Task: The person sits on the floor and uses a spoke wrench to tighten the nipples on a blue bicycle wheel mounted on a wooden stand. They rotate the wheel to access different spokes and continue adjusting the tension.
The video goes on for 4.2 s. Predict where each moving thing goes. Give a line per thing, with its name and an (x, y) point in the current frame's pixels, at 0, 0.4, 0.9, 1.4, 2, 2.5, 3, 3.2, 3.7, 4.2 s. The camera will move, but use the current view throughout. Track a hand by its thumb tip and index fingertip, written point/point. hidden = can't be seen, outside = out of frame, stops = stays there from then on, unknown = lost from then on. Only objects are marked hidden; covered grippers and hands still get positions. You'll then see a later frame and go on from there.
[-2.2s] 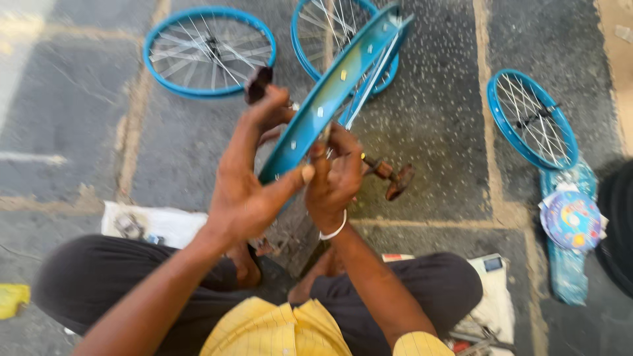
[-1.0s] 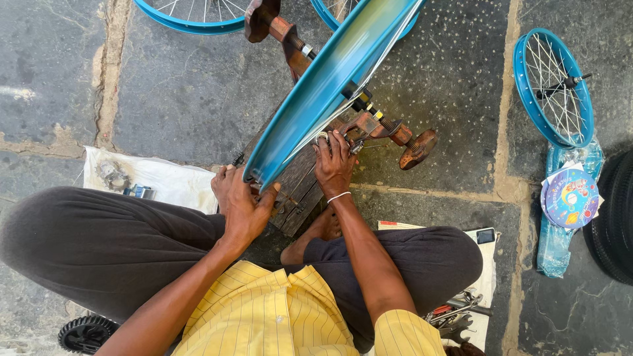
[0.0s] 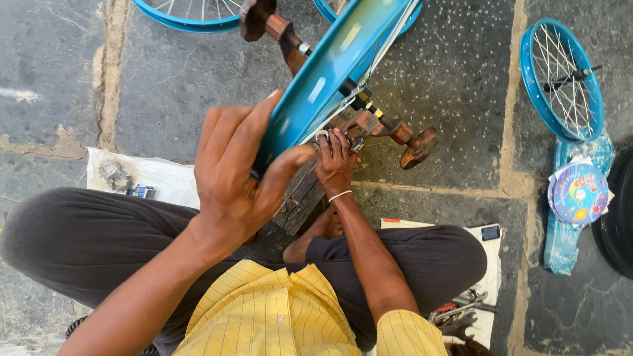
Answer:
blue spoked bicycle wheel: (328, 75) (326, 75) (336, 59) (349, 79) (361, 63) (367, 59) (373, 66) (369, 64) (371, 80) (372, 81)
small round metal spoke wrench: (321, 136) (321, 136) (300, 160) hidden hidden hidden (339, 128) (313, 132) (309, 141) (341, 146)
left hand: (312, 153)/(271, 94) (274, 183)/(267, 174) (260, 187)/(239, 147) (307, 173)/(285, 135) (282, 142)/(289, 116) (294, 136)/(286, 116) (288, 140)/(282, 130) (284, 129)/(277, 126) (292, 143)/(284, 104) (272, 166)/(263, 134)
right hand: (318, 146)/(321, 136) (316, 145)/(319, 136) (299, 168)/(306, 156) (300, 162)/(296, 119) (296, 147)/(314, 115) (299, 154)/(307, 123) (331, 145)/(354, 120) (304, 140)/(330, 113) (295, 149)/(322, 136) (328, 153)/(346, 133)

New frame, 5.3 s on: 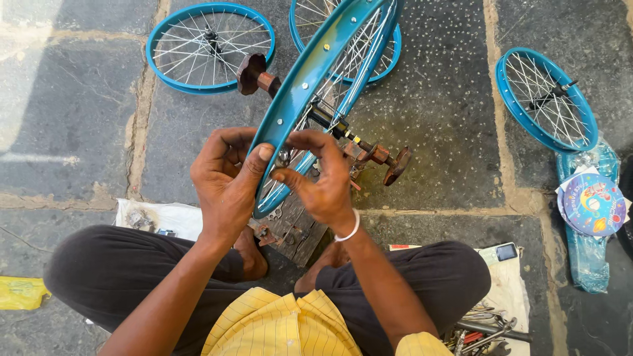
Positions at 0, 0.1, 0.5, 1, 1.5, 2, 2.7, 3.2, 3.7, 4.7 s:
blue spoked bicycle wheel: (318, 97) (321, 96) (312, 100) (326, 116) (346, 120) (346, 120) (346, 120) (332, 121) (320, 123) (334, 114)
small round metal spoke wrench: (283, 158) (285, 157) (287, 144) (344, 209) (326, 237) (277, 218) (270, 222) (259, 224) (257, 206) (289, 189)
left hand: (267, 150)/(258, 137) (268, 150)/(261, 136) (271, 131)/(258, 116) (258, 142)/(263, 140) (319, 131)/(307, 132) (317, 131)/(306, 130) (317, 133)/(307, 133) (316, 131)/(305, 129) (314, 130)/(304, 131) (278, 174)/(281, 172)
right hand: (276, 174)/(291, 140) (272, 175)/(286, 143) (288, 147)/(291, 134) (339, 220)/(340, 215) (320, 250)/(324, 244) (264, 223)/(276, 227) (254, 219)/(271, 224) (242, 220)/(262, 227) (234, 198)/(258, 213) (286, 195)/(293, 185)

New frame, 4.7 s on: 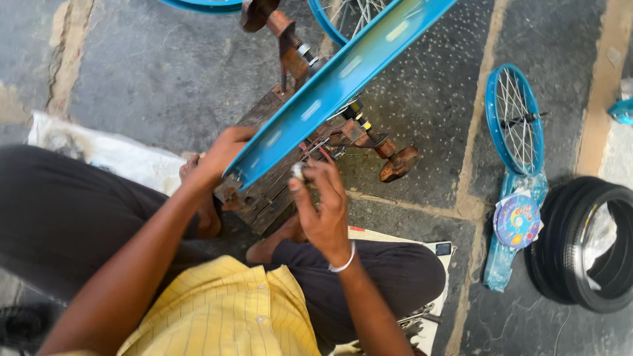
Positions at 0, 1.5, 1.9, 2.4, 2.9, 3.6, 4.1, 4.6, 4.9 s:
blue spoked bicycle wheel: (331, 84) (354, 79) (365, 79) (366, 87) (327, 96) (346, 101) (346, 101) (344, 98) (339, 97)
small round metal spoke wrench: (299, 172) hidden hidden (325, 146) (374, 183) (301, 216) (264, 196) (254, 201) (283, 210)
left hand: (265, 141)/(266, 137) (304, 133)/(292, 129) (306, 136)/(287, 158) (309, 141)/(308, 129) (225, 107)/(246, 128) (311, 105)/(296, 99) stops
right hand: (295, 179)/(303, 168) (311, 134)/(328, 132) (334, 148)/(310, 125) (304, 163)/(328, 147) (372, 190)/(375, 183) (301, 225)/(294, 219) (239, 196)/(263, 196) (242, 188)/(257, 199) (262, 200)/(281, 215)

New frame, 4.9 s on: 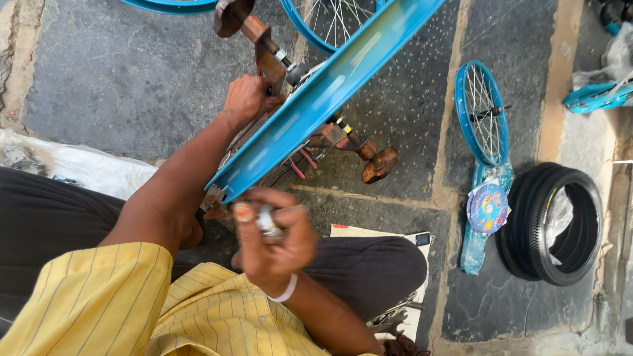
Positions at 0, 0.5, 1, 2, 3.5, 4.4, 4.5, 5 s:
blue spoked bicycle wheel: (315, 97) (309, 95) (304, 95) (315, 76) (324, 70) (322, 69) (312, 71) (308, 79)
small round metal spoke wrench: (268, 222) (251, 212) (234, 204) hidden (320, 142) (334, 125) (393, 122) (393, 113)
left hand: (283, 102)/(270, 97) (280, 96)/(269, 92) (276, 94)/(267, 93) (247, 188)/(246, 173) (306, 141)/(283, 132) (297, 148)/(298, 131) (292, 153)/(291, 142) (286, 157)/(286, 147)
right hand: (246, 213)/(266, 226) (228, 199)/(254, 215) (226, 195)/(237, 196) (273, 203)/(270, 166) (308, 157)/(321, 124) (324, 146)/(339, 137) (376, 131)/(388, 125) (379, 115)/(390, 114)

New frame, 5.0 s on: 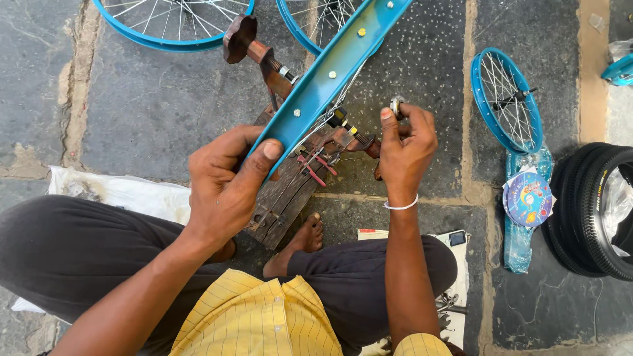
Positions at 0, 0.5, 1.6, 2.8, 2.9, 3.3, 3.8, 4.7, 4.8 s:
blue spoked bicycle wheel: (318, 89) (312, 104) (300, 94) (306, 97) (308, 96) (320, 99) (309, 96) (352, 73) (355, 73)
small round metal spoke wrench: (398, 107) (387, 179) (304, 150) (305, 151) (305, 152) (304, 150) (305, 154) hidden hidden
left hand: (278, 148)/(283, 142) (191, 153)/(228, 158) (259, 199)/(247, 194) (265, 197)/(249, 204) (263, 196)/(248, 197) (298, 167)/(266, 122) (264, 197)/(257, 186) (306, 162)/(285, 124) (307, 162)/(284, 118)
right hand: (384, 110)/(396, 108) (371, 188)/(382, 178) (301, 159)/(303, 150) (301, 161)/(304, 152) (301, 161)/(304, 151) (302, 160)/(304, 151) (300, 162)/(303, 154) (297, 148)/(296, 109) (290, 138)/(298, 119)

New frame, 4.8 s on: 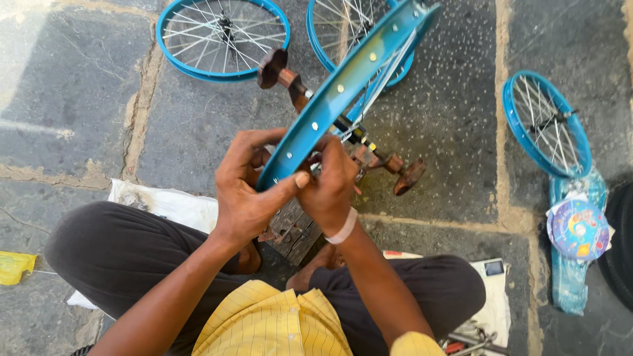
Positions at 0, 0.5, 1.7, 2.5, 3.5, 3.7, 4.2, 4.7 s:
blue spoked bicycle wheel: (344, 97) (341, 94) (321, 126) (310, 120) (322, 124) (322, 119) (307, 121) (318, 115)
left hand: (302, 176)/(282, 138) (301, 180)/(275, 127) (209, 185)/(232, 189) (276, 212)/(261, 201) (267, 177)/(250, 150) (318, 148)/(290, 104) (272, 213)/(263, 203) (255, 209)/(238, 179)
right hand: (293, 156)/(302, 139) (289, 163)/(293, 137) (315, 181)/(319, 172) (317, 179)/(319, 170) (318, 182)/(320, 173) (319, 179)/(322, 170) (315, 180)/(318, 172) (309, 183)/(313, 174)

